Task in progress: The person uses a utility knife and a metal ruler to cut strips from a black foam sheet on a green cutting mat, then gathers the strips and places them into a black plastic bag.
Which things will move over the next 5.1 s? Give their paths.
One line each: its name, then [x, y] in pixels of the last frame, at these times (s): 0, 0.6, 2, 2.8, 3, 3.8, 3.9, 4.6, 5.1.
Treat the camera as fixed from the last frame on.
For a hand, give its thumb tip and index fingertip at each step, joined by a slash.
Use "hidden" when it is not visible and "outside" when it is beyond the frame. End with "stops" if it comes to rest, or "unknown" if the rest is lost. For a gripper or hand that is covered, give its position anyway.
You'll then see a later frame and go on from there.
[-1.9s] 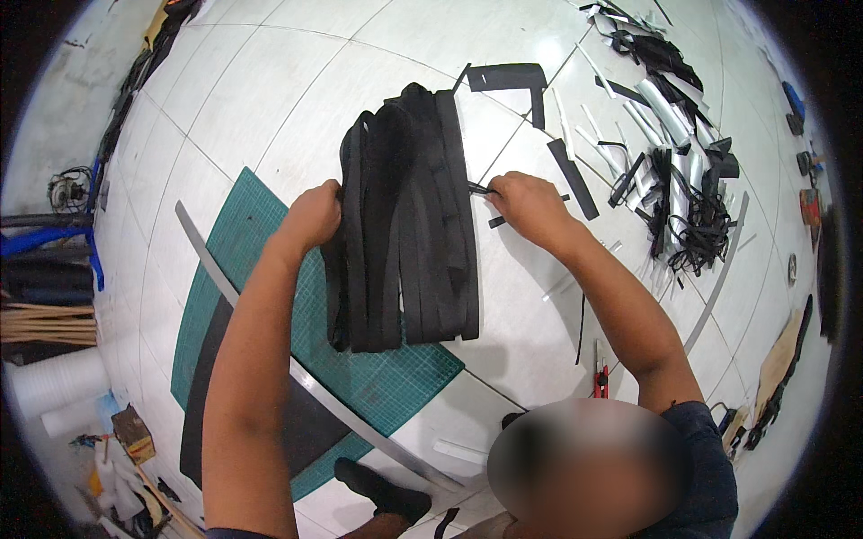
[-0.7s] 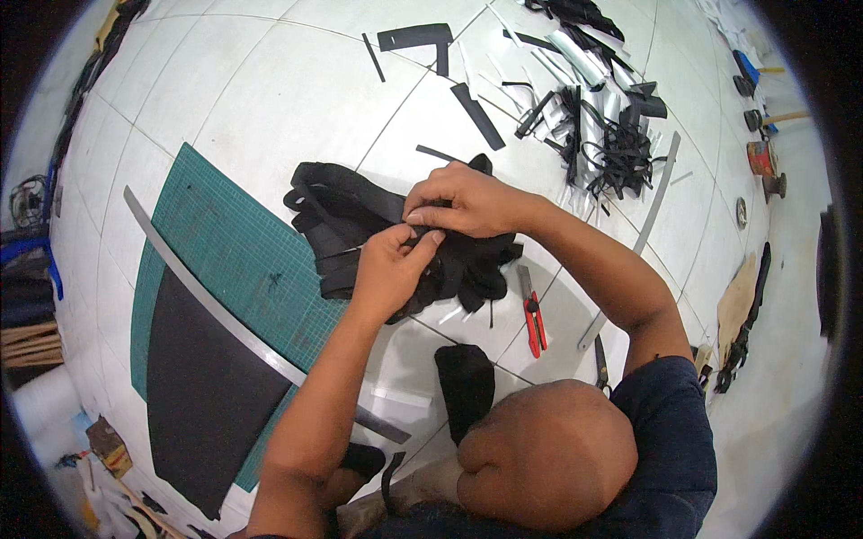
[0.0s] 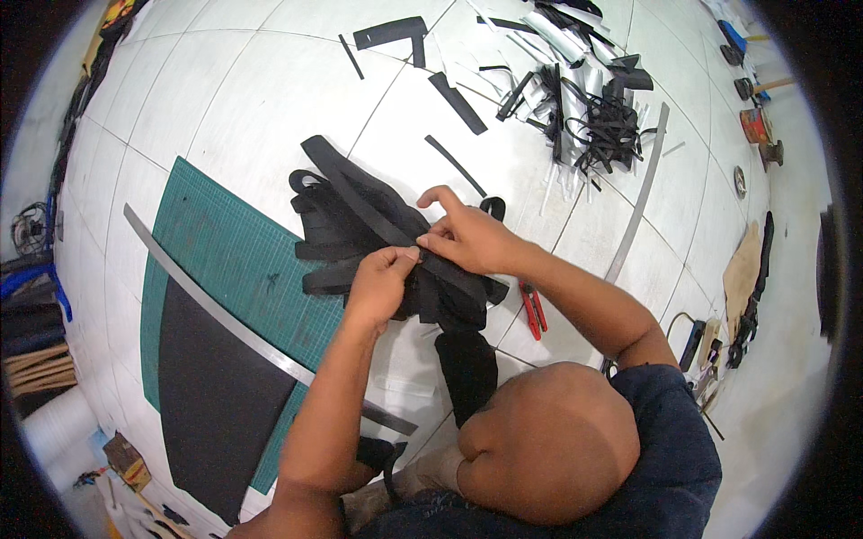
bundle of black foam strips: [394, 243] [379, 242] [369, 250] [369, 251] [361, 249] [367, 245] [371, 248] [735, 245] outside
left hand: [414, 252]/[419, 260] [419, 256]/[419, 264] [393, 275]/[405, 277] [387, 279]/[381, 274] [374, 272]/[376, 268] [368, 285]/[359, 280] [330, 294]/[319, 281] [114, 528]/[131, 533] unknown
right hand: [425, 244]/[425, 214] [433, 257]/[434, 248] [398, 273]/[396, 264] [397, 277]/[395, 268] [398, 273]/[389, 259] [403, 260]/[410, 216] [392, 264]/[405, 199] [784, 170]/[705, 216] unknown

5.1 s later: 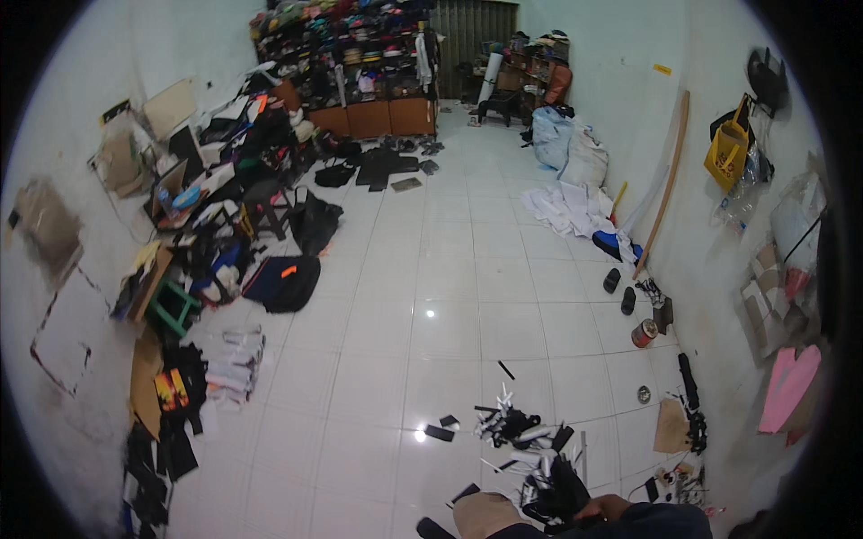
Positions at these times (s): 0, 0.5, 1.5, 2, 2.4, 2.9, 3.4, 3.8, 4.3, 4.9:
bundle of black foam strips: [556, 495] [512, 391] [490, 205] [499, 142] [503, 136] [503, 103] [503, 104] [493, 89] [476, 74] [460, 61]
left hand: outside [304, 407]/[302, 413] [373, 191]/[372, 194] [405, 143]/[403, 147] [435, 126]/[434, 128] [448, 118]/[447, 120] [455, 101]/[454, 104] [448, 104]/[447, 107] [434, 85]/[434, 86] [425, 84]/[424, 85]
right hand: [568, 498]/[567, 495] [517, 408]/[528, 410] [492, 234]/[504, 244] [497, 165]/[513, 171] [506, 154]/[517, 162] [509, 118]/[518, 119] [504, 116]/[514, 121] [497, 98]/[506, 100] [481, 91]/[484, 94] [465, 67]/[465, 67]

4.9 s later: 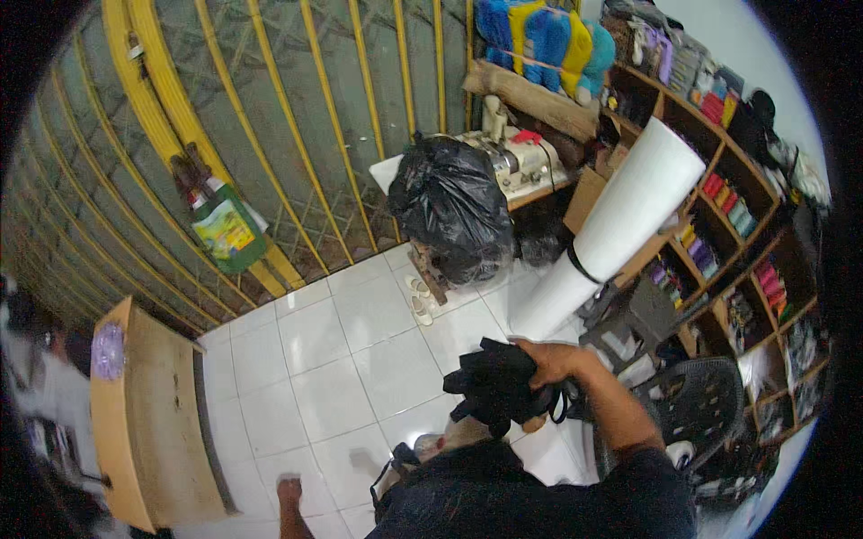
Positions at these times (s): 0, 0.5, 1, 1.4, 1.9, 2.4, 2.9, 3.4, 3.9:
bundle of black foam strips: [502, 384] [454, 195] [445, 175] [439, 160] [440, 117] [443, 77] [392, 130] [420, 145] [403, 115]
black plastic bag: [448, 195] [442, 165] [453, 172] [442, 180] [435, 176] [412, 148] [413, 130] [403, 117] [415, 135]
left hand: [307, 473]/[306, 471] [412, 191]/[417, 179] [423, 182]/[433, 178] [389, 164]/[394, 158] [407, 178]/[422, 163] [377, 102]/[383, 106] [359, 105]/[367, 90] [370, 96]/[384, 77] [381, 83]/[387, 69]
right hand: [535, 388]/[510, 339] [469, 212]/[442, 181] [464, 205]/[450, 190] [494, 220]/[484, 201] [511, 141]/[534, 135] [495, 117]/[514, 113] [431, 146]/[437, 146] [459, 162]/[480, 178] [440, 200]/[461, 170]

